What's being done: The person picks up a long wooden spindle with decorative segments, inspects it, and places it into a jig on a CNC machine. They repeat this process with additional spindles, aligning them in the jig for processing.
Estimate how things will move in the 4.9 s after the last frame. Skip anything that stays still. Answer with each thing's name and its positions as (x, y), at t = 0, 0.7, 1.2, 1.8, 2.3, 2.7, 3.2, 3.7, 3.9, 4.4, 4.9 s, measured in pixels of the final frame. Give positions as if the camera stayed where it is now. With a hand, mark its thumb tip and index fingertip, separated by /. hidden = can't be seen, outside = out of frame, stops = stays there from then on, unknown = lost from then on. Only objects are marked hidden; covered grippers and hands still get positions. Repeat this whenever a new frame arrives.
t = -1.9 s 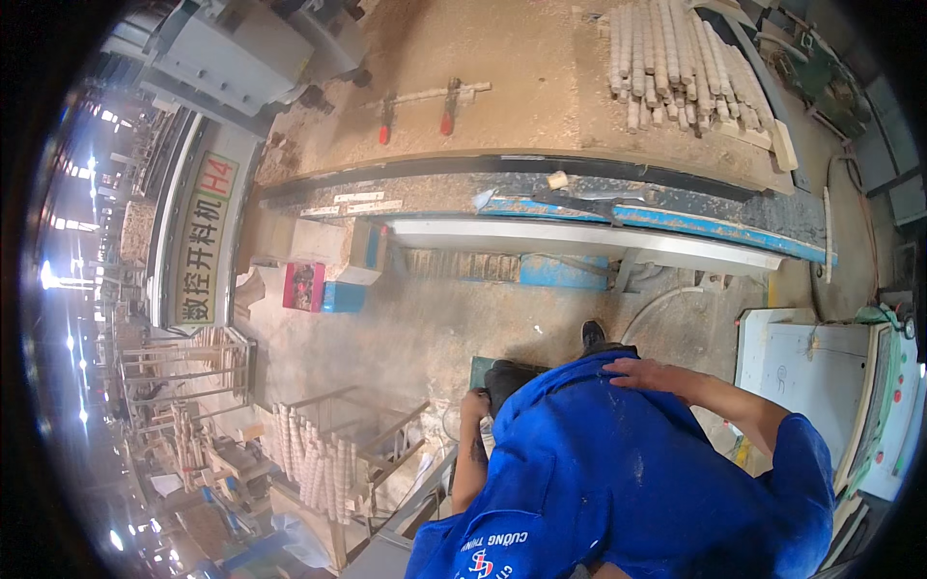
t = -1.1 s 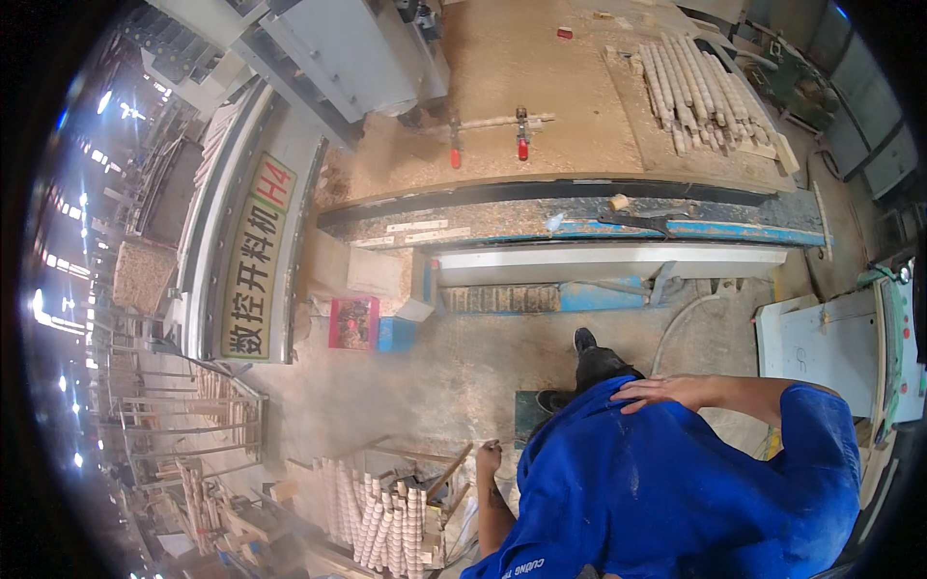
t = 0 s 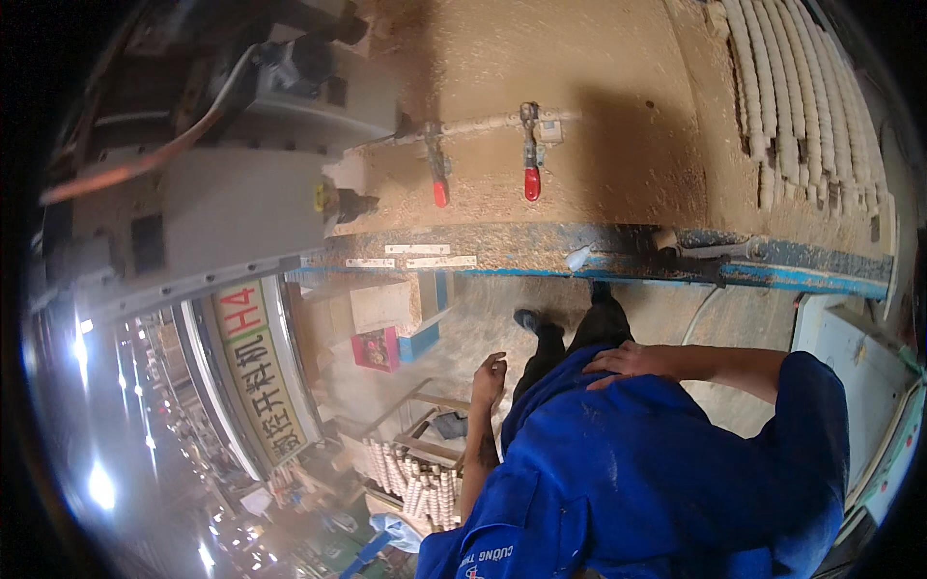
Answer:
beaded wooden spindle: (478, 126) (478, 126) (478, 126) (478, 126) (478, 126) (478, 126) (466, 123) (889, 362) (885, 312) (836, 248) (834, 271)
left hand: (505, 359)/(504, 350) (505, 314)/(506, 306) (500, 326)/(501, 321) (496, 316)/(495, 311) (449, 183)/(443, 190) (307, 246)/(320, 251) (489, 110)/(490, 103) (857, 317)/(867, 282) (806, 329)/(816, 300) (795, 321)/(800, 293) (812, 301)/(808, 278)
right hand: (623, 403)/(586, 392) (613, 369)/(585, 361) (607, 368)/(578, 361) (605, 382)/(574, 360) (568, 237)/(565, 204) (500, 191)/(495, 182) (572, 282)/(568, 247) (882, 349)/(885, 337) (866, 326)/(876, 325) (824, 244)/(831, 233) (846, 266)/(851, 256)

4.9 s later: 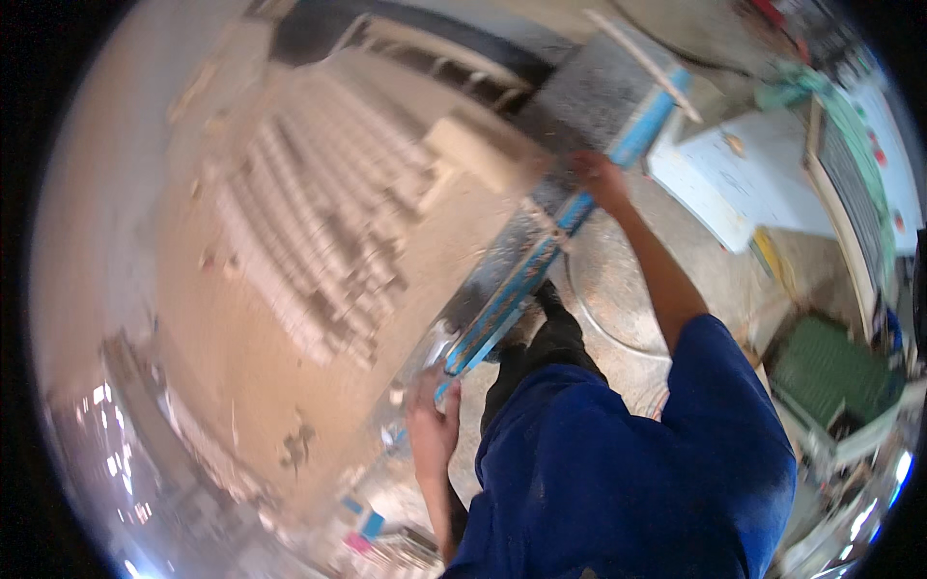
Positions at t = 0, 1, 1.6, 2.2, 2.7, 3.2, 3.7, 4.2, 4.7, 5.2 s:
beaded wooden spindle: (642, 64) (641, 49) (556, 293) (436, 329) stops
beaded wooden spindle: hidden (263, 280) (255, 417) (316, 491) (290, 469) (295, 479) (221, 509) stops
left hand: (455, 386)/(441, 367) (314, 303)/(301, 328) (268, 439)/(280, 426) (364, 532)/(368, 527) (338, 527)/(344, 520) (309, 510)/(309, 502) (226, 520)/(219, 508) (226, 517)/(219, 509) (228, 516)/(223, 516) (249, 513)/(242, 514)
right hand: (577, 171)/(571, 153) (665, 88)/(664, 82) (607, 314)/(600, 301) (464, 320)/(447, 308) (431, 391)/(416, 385) (267, 434)/(254, 416) (222, 515)/(195, 490) (227, 523)/(201, 503) (226, 512)/(201, 499) (185, 507)/(160, 482)

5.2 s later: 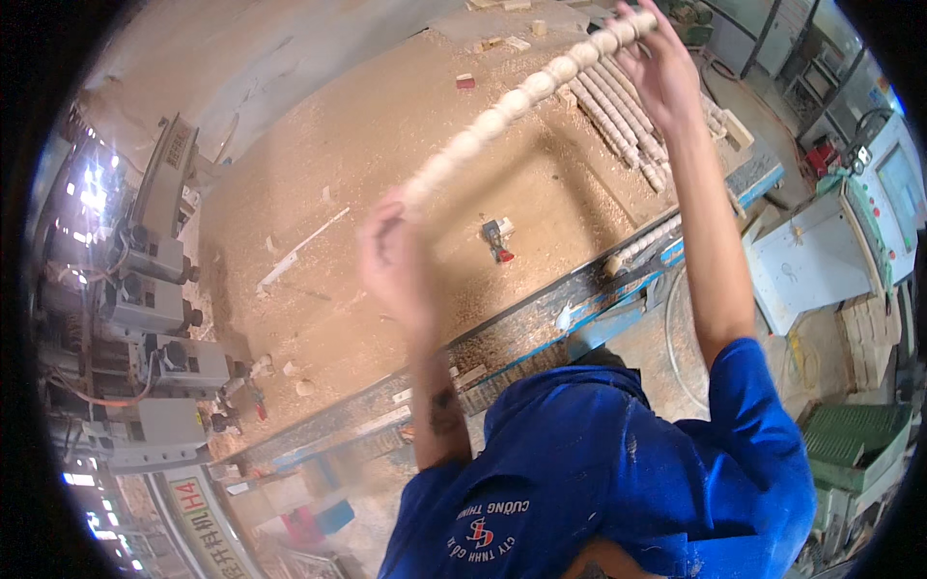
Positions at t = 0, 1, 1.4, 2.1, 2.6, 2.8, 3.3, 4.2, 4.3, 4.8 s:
beaded wooden spindle: (519, 101) (564, 121) (566, 113) (554, 120) (552, 123) (547, 123) (548, 120) (460, 222) (459, 234) (449, 245)
left hand: (410, 218)/(396, 208) (558, 262)/(558, 254) (560, 257)/(565, 252) unknown
right hand: (645, 18)/outside outside outside outside outside outside outside (532, 170)/(531, 171) (528, 184)/(525, 182) (525, 199)/(524, 196)

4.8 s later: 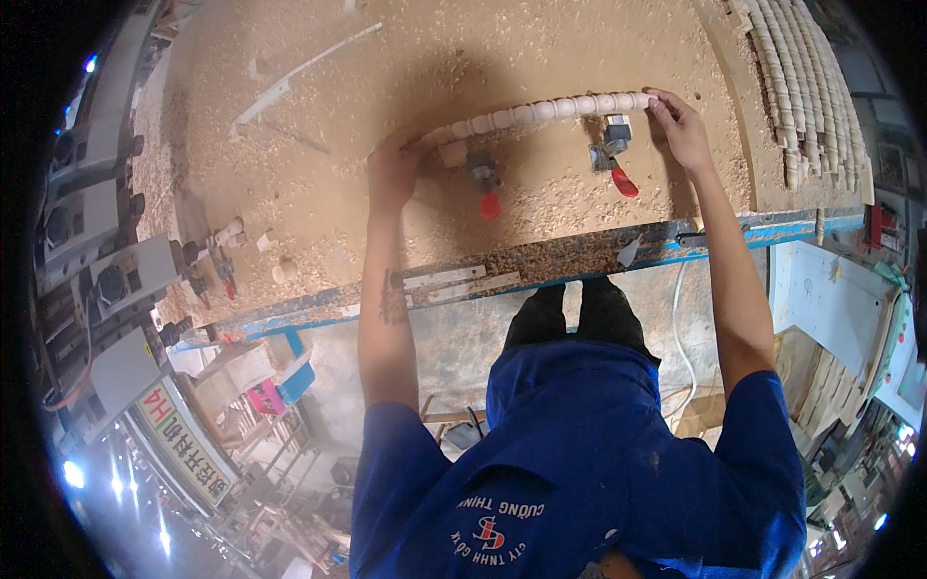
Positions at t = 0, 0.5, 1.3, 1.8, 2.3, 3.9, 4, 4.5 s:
red-handled toggle clamp: (487, 185) (487, 185) (487, 185) (487, 185) (487, 185) (487, 185) (487, 185) (483, 165)
red-handled toggle clamp: (613, 156) (613, 156) (613, 156) (613, 156) (613, 156) (594, 147) (604, 144) (602, 148)
left hand: (426, 139)/(424, 131) (413, 141)/(417, 128) (560, 109)/(560, 108) (556, 114)/(556, 115) (558, 113)/(556, 107) (557, 127)/(548, 116) (576, 140)/(564, 133) (574, 191)/(560, 197)
right hand: (650, 100)/(645, 93) (645, 110)/(641, 107) (684, 99)/(664, 89) (686, 97)/(663, 88) (688, 97)/(662, 89) (563, 230)/(557, 211) (566, 221)/(560, 202) (573, 237)/(571, 221)

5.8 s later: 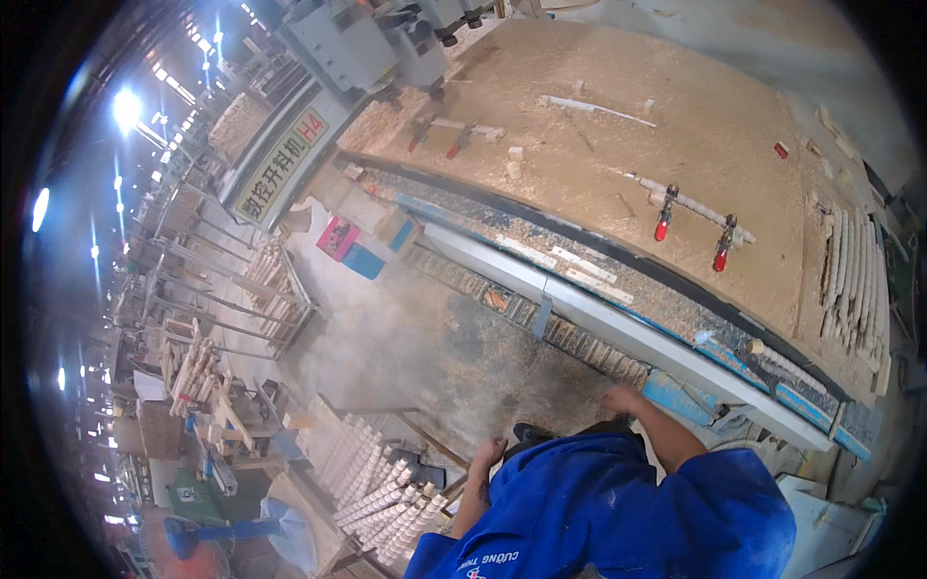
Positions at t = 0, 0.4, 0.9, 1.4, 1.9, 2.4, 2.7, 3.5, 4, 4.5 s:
left hand: (510, 435)/(505, 437) (473, 416)/(472, 417) (427, 391)/(428, 397) (393, 319)/(393, 325) (386, 289)/(386, 296) (407, 304)/(408, 309) (406, 304)/(407, 309) (411, 301)/(412, 307) stops
right hand: (594, 402)/(596, 400) (535, 394)/(537, 390) (462, 337)/(465, 338) (469, 291)/(470, 290) (427, 304)/(402, 264) (444, 299)/(408, 266) (452, 296)/(411, 263) (456, 299)/(417, 266) (454, 310)/(424, 285) (462, 311)/(440, 296)

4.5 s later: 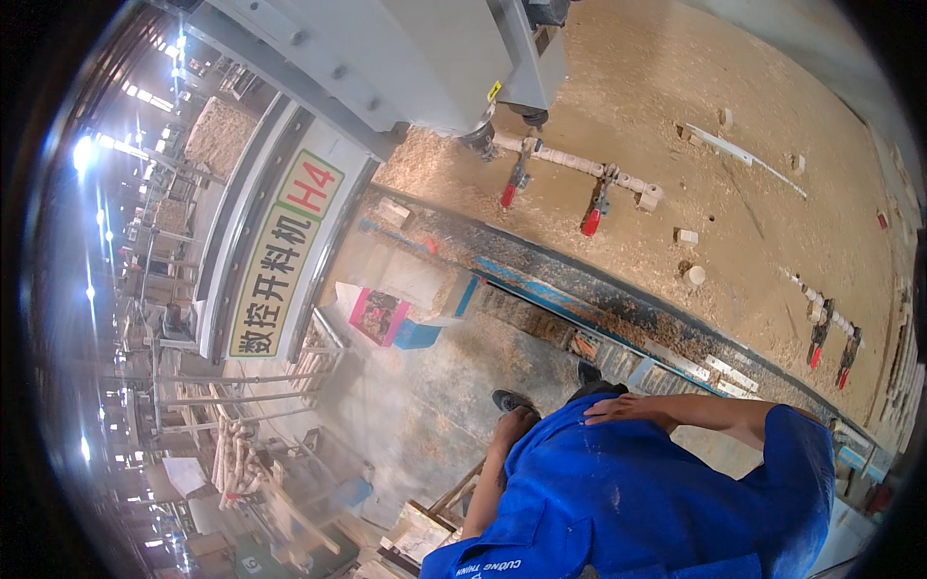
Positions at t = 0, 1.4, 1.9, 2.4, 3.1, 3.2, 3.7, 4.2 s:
left hand: (536, 411)/(533, 413) (535, 407)/(534, 408) (538, 406)/(535, 407) (538, 408)/(534, 411) (533, 407)/(532, 406) (526, 402)/(526, 401) (484, 395)/(486, 392) (467, 353)/(467, 352)
right hand: (611, 442)/(580, 423) (612, 422)/(585, 418) (609, 421)/(584, 419) (618, 424)/(588, 422) (617, 446)/(583, 424) (611, 448)/(577, 426) (579, 467)/(560, 432) (538, 452)/(540, 435)

